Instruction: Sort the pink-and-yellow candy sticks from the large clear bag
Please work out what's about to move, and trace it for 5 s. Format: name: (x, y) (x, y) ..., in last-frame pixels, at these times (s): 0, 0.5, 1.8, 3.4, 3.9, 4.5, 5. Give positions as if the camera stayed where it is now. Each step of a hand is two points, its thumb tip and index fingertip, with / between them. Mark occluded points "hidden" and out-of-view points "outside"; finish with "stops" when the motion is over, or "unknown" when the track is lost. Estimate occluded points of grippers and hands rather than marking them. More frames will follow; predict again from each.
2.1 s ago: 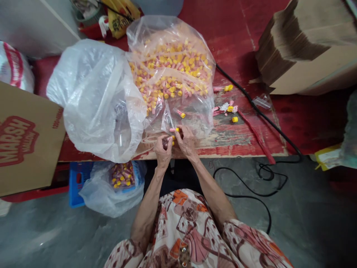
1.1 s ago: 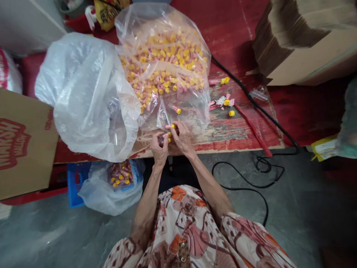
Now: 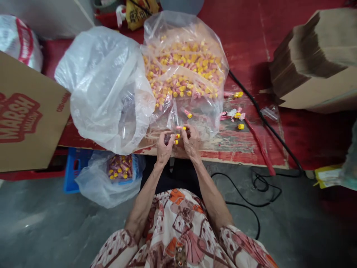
pink-and-yellow candy stick: (181, 128) (181, 128) (185, 127) (185, 128) (181, 130) (187, 127) (189, 127)
handful of pink-and-yellow candy sticks: (172, 138) (168, 135) (173, 132) (183, 136) (127, 165) hidden hidden
left hand: (174, 134)/(171, 134) (174, 132)/(172, 131) (176, 130)/(175, 124) (182, 140)/(184, 133) (128, 164)/(127, 161) (160, 133)/(164, 129) (183, 107)/(182, 105)
right hand: (182, 128)/(180, 127) (183, 128)/(182, 126) (186, 127)/(185, 125) (184, 129)/(187, 128) (180, 130)/(184, 130) (186, 128)/(188, 127) (190, 128)/(189, 128)

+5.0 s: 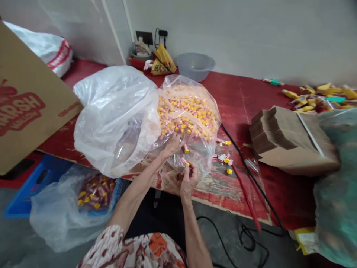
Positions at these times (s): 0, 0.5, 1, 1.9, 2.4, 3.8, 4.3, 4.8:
pink-and-yellow candy stick: (186, 162) (199, 147) (199, 143) stops
pink-and-yellow candy stick: (186, 149) (186, 149) (186, 149) (186, 149) (186, 149) (186, 145) (179, 153) (179, 158)
pink-and-yellow candy stick: (178, 146) (174, 149) (171, 152) (177, 158) (124, 179) hidden hidden hidden
left hand: (183, 141)/(183, 139) (173, 152)/(176, 153) (174, 150)/(174, 148) (182, 160)/(180, 157) (125, 177)/(122, 177) (183, 146)/(186, 143) (178, 153)/(180, 153) (181, 157)/(179, 155)
right hand: (187, 163)/(185, 162) (201, 147)/(200, 147) (197, 144)/(192, 147) (202, 146)/(197, 143) (203, 150)/(198, 145) (201, 145)/(196, 142) stops

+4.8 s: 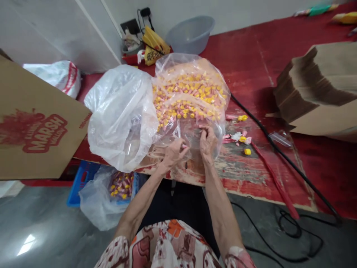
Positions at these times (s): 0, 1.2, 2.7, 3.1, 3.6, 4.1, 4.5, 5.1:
pink-and-yellow candy stick: hidden hidden hidden hidden hidden hidden (187, 151) (177, 163)
left hand: (187, 145)/(185, 144) (121, 164)/(121, 159) (148, 147)/(149, 141) (147, 147)/(147, 142) (141, 153)/(146, 148) (157, 158)/(164, 153) (165, 158)/(168, 154) (165, 164)/(170, 159)
right hand: (206, 130)/(200, 127) (202, 134)/(200, 131) (197, 120)/(198, 120) (197, 137)/(197, 131) (188, 144)/(188, 142) (165, 159)/(167, 157) (184, 154)/(187, 147) (171, 158)/(175, 152)

